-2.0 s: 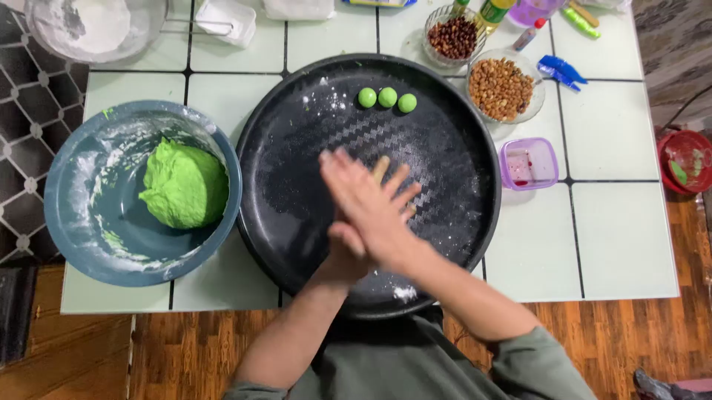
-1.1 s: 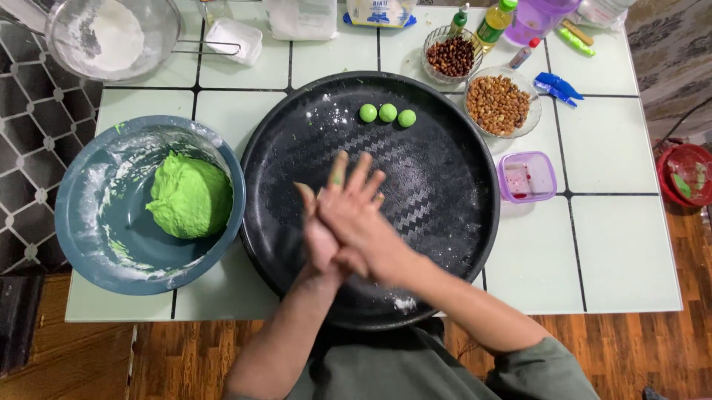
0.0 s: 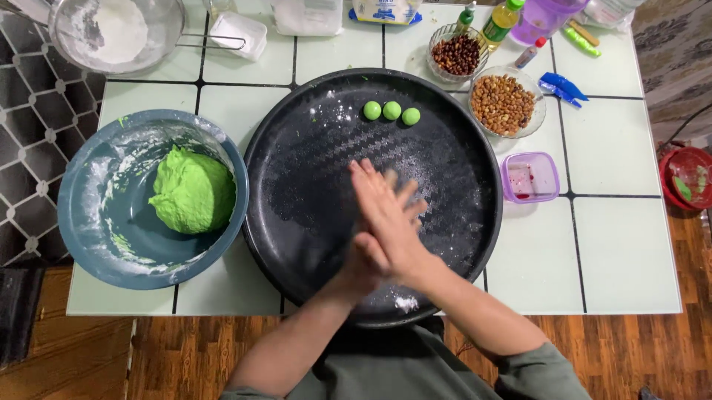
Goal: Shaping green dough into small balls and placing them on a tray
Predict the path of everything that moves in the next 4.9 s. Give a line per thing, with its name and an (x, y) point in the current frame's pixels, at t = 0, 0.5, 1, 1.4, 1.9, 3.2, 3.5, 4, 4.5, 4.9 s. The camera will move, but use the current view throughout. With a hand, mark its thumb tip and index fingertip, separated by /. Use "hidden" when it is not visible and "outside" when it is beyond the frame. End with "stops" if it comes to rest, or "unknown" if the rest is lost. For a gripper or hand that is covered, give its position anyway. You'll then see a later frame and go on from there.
left hand: (330, 220)/(378, 176) (339, 180)/(387, 160) (341, 180)/(388, 155) (351, 183)/(395, 164) (346, 161)/(394, 148) (381, 204)/(379, 196) (371, 201)/(378, 209) (378, 210)/(374, 207) (368, 201)/(370, 188) (379, 210)/(376, 194)
right hand: (352, 238)/(354, 176) (330, 292)/(323, 239) (356, 236)/(358, 179) (367, 215)/(368, 160) (338, 244)/(339, 189) (385, 206)/(382, 185) (383, 215)/(381, 196) (383, 209)/(380, 213) (388, 212)/(383, 191) (384, 210)/(383, 198)

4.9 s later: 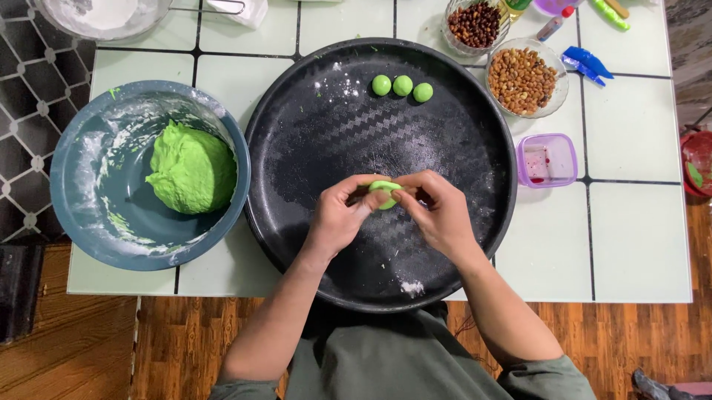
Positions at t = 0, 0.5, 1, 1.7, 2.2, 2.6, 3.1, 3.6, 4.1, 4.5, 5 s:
small green dough piece: (384, 193) (385, 195) (381, 196) (360, 194) hidden hidden hidden hidden hidden hidden hidden
left hand: (390, 194)/(387, 177) (388, 201)/(381, 184) (376, 184)/(373, 182) (323, 149)/(380, 132) (344, 167)/(386, 138) (341, 180)/(390, 141) (338, 168)/(375, 131) (328, 156)/(377, 120) (342, 159)/(382, 133) (342, 150)/(392, 123) (347, 158)/(395, 134)
right hand: (395, 195)/(395, 182) (388, 202)/(386, 193) (388, 208)/(385, 198) (384, 217)/(380, 186) (354, 233)/(349, 159) (362, 247)/(362, 157) (355, 278)/(354, 175) (370, 245)/(371, 154) (351, 261)/(350, 185) (362, 230)/(357, 172) (355, 219)/(351, 173)

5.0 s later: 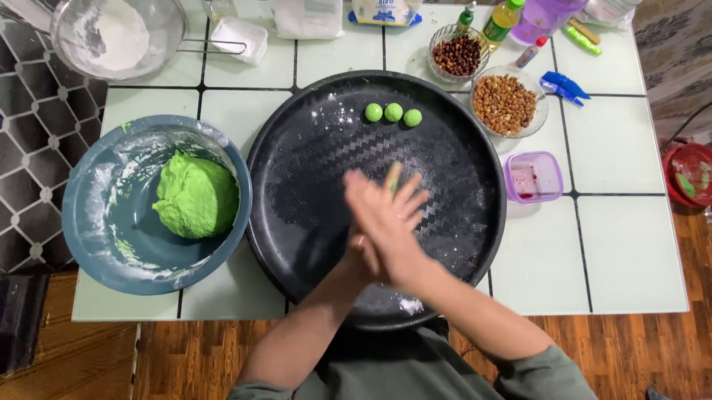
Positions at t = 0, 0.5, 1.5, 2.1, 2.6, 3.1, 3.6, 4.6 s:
small green dough piece: hidden hidden (380, 230) hidden hidden hidden hidden (370, 207)
left hand: (342, 178)/(388, 155) (330, 173)/(377, 147) (327, 179)/(381, 148) (322, 174)/(378, 145) (364, 193)/(390, 165) (317, 168)/(370, 141) (355, 181)/(402, 161) (332, 165)/(384, 140)
right hand: (353, 235)/(346, 192) (351, 237)/(345, 189) (352, 236)/(348, 182) (342, 248)/(336, 202) (363, 225)/(354, 177) (343, 253)/(335, 206) (354, 220)/(359, 167) (380, 228)/(372, 200)

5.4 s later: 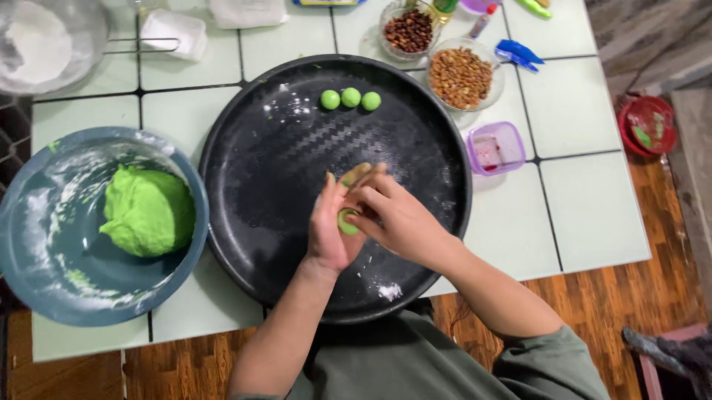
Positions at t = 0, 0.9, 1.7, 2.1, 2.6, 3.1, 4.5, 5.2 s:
small green dough piece: (348, 221) (339, 219) (327, 210) (322, 217) (322, 227) (326, 223) (333, 219) (340, 219)
left hand: (332, 177)/(367, 164) (346, 206)/(343, 171) (310, 176)/(325, 158) (295, 180)/(317, 164) (305, 189)/(332, 173) (307, 182)/(339, 169) (297, 175)/(328, 165) (280, 177)/(327, 146)
right hand: (347, 217)/(350, 203) (467, 73)/(473, 69) (362, 168)/(365, 169) (332, 220)/(324, 216) (330, 233)/(328, 224) (331, 223)/(324, 212) (349, 220)/(342, 214) (357, 220)/(351, 208)

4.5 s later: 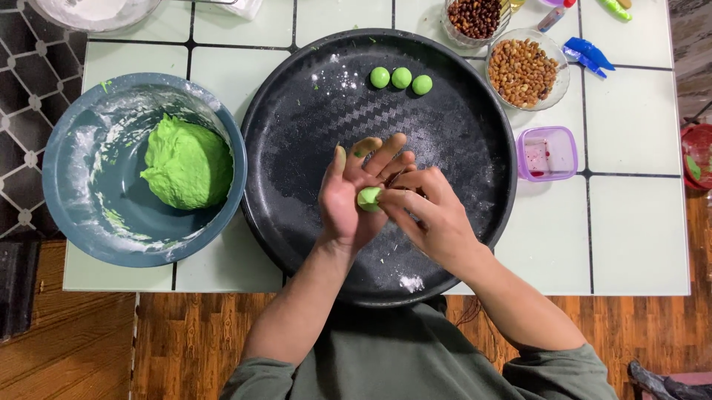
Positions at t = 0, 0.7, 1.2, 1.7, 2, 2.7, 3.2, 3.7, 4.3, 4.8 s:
left hand: (338, 147)/(373, 141) (321, 147)/(377, 121) (325, 145)/(379, 120) (338, 148)/(386, 126) (343, 146)/(390, 126) (350, 144)/(396, 129) (340, 147)/(389, 130) (337, 145)/(385, 128) (329, 147)/(378, 126) (325, 146)/(373, 124)
right hand: (386, 202)/(380, 195) (393, 203)/(391, 190) (397, 200)/(395, 186) (391, 202)/(388, 192) (389, 199)/(387, 188) (379, 199)/(376, 192) (383, 201)/(381, 191) (390, 201)/(389, 192) (394, 198)/(392, 187) (409, 201)/(408, 176)

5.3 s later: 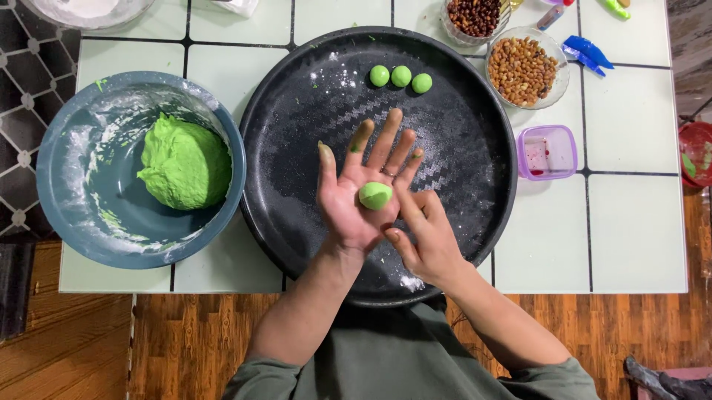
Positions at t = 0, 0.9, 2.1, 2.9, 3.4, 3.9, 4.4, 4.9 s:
left hand: (319, 146)/(367, 122) (330, 144)/(372, 124) (316, 164)/(360, 121) (319, 172)/(385, 125) (321, 156)/(378, 121) (333, 140)/(398, 116) (343, 156)/(411, 136) (326, 141)/(395, 119)
right hand: (390, 229)/(394, 184) (382, 221)/(370, 192) (333, 221)/(313, 179) (324, 232)/(306, 193) (343, 196)/(333, 160) (340, 215)/(329, 174) (357, 210)/(347, 166) (343, 223)/(331, 187)

